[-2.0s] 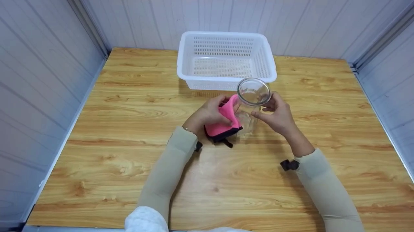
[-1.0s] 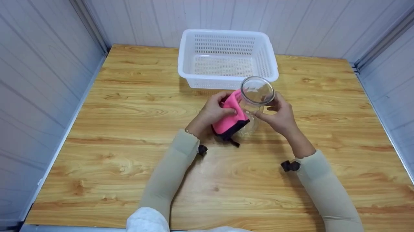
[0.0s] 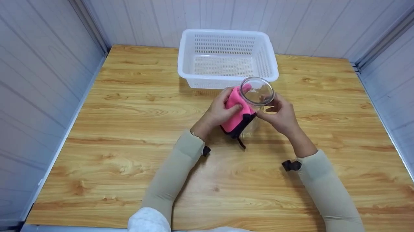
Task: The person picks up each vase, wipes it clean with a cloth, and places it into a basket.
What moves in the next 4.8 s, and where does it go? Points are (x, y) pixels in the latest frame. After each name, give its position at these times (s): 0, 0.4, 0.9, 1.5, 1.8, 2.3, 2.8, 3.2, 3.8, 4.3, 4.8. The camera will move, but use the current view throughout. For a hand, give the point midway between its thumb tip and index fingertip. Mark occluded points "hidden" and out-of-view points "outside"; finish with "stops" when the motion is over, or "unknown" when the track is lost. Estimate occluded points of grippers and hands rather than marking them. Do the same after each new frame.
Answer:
pink cloth with black trim: (238, 113) (231, 120) (227, 124) (226, 121) (230, 115) (234, 112) (234, 113) (229, 119) stops
left hand: (240, 96) (236, 104) (231, 111) (232, 104) (236, 98) (240, 94) (240, 97) (237, 105) (232, 110) (232, 108) (230, 107)

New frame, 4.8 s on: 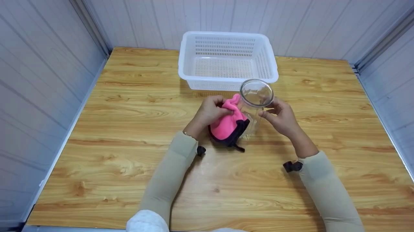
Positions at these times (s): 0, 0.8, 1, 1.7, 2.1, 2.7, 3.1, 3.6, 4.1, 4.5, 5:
pink cloth with black trim: (229, 123) (234, 114) (236, 114) (234, 117) (230, 120) (227, 122) (228, 121) (234, 116) (237, 114) (236, 116) (233, 119)
left hand: (230, 109) (237, 97) (240, 96) (239, 97) (236, 101) (234, 106) (235, 103) (239, 97) (242, 96) (241, 100) (239, 105)

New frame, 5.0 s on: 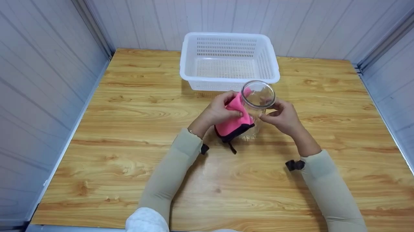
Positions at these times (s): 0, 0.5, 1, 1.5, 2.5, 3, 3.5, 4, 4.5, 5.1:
pink cloth with black trim: (234, 119) (231, 123) (229, 126) (228, 124) (238, 114) (241, 113) (242, 115) (235, 122) (233, 123) (236, 120)
left hand: (240, 106) (235, 111) (233, 115) (229, 110) (242, 99) (243, 102) (247, 105) (240, 110) (239, 112) (240, 107)

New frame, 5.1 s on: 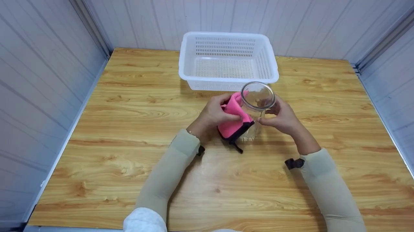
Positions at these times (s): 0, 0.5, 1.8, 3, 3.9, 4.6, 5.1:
pink cloth with black trim: (235, 120) (238, 117) (229, 124) (239, 116) (233, 123) stops
left hand: (239, 106) (242, 104) (238, 113) (244, 103) (239, 113) (237, 117) (240, 113)

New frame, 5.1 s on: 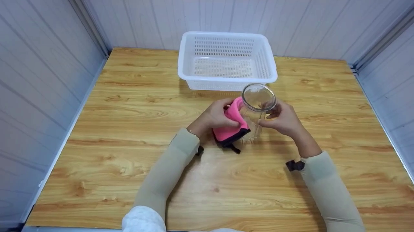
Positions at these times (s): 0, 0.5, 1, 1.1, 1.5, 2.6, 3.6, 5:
pink cloth with black trim: (232, 124) (237, 118) (238, 116) (238, 116) (232, 120) (226, 125) (236, 116) (221, 126)
left hand: (239, 112) (242, 104) (243, 102) (243, 103) (239, 106) (236, 113) (240, 103) (229, 117)

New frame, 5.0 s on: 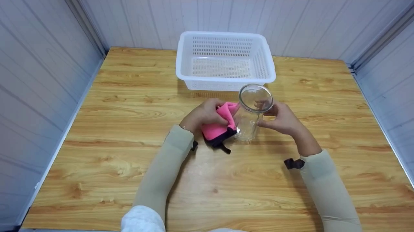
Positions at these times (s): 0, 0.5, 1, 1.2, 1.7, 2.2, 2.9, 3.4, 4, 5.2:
pink cloth with black trim: (220, 126) (227, 124) (235, 118) (236, 118) (230, 122) (224, 126) (226, 124) (234, 117) (231, 121) (224, 128)
left hand: (228, 118) (234, 111) (241, 104) (241, 105) (237, 109) (234, 116) (234, 112) (238, 102) (235, 108) (232, 118)

